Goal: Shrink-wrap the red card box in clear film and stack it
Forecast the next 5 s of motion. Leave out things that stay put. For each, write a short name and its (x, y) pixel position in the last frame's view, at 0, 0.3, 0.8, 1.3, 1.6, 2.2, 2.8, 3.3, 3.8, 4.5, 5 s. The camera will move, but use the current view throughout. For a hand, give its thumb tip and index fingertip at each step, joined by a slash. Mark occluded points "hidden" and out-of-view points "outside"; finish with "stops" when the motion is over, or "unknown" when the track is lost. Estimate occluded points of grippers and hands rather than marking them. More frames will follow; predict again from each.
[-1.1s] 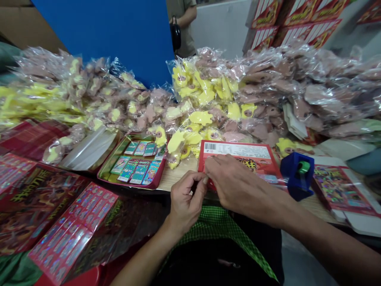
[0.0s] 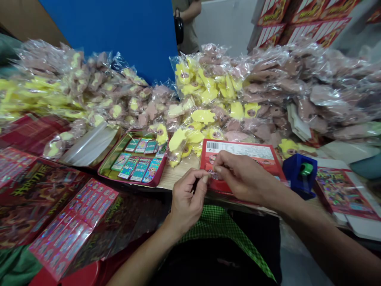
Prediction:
red card box in clear film: (241, 168) (243, 167) (242, 168) (244, 170) (244, 173) (244, 172) (246, 169) (244, 169) (244, 170) (243, 171) (248, 174)
left hand: (207, 177)/(212, 179) (207, 179)/(212, 179) (207, 179)/(213, 182) (199, 176)/(206, 185) (211, 181)/(210, 190) (210, 184)/(209, 186) (211, 184)/(213, 190) (213, 183)/(213, 190) (213, 185)/(215, 191) (204, 165)/(205, 163) (217, 166)/(211, 155)
right hand: (218, 170)/(217, 174) (222, 181)/(214, 184) (218, 168)/(218, 174) (222, 179)/(214, 186) (220, 181)/(215, 190) (223, 180)/(216, 187) (222, 182)/(213, 190) (218, 180)/(213, 184) (222, 183)/(216, 187) unknown

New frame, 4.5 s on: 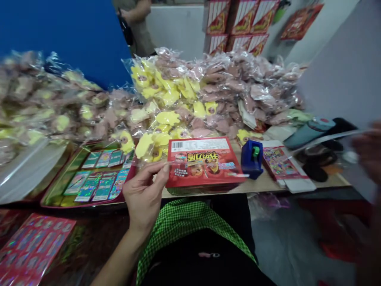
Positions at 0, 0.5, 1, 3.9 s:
red card box in clear film: (204, 164) (208, 166) (205, 166) outside
left hand: (169, 166)/(169, 164) (179, 165)/(174, 155) (173, 159)/(176, 160) outside

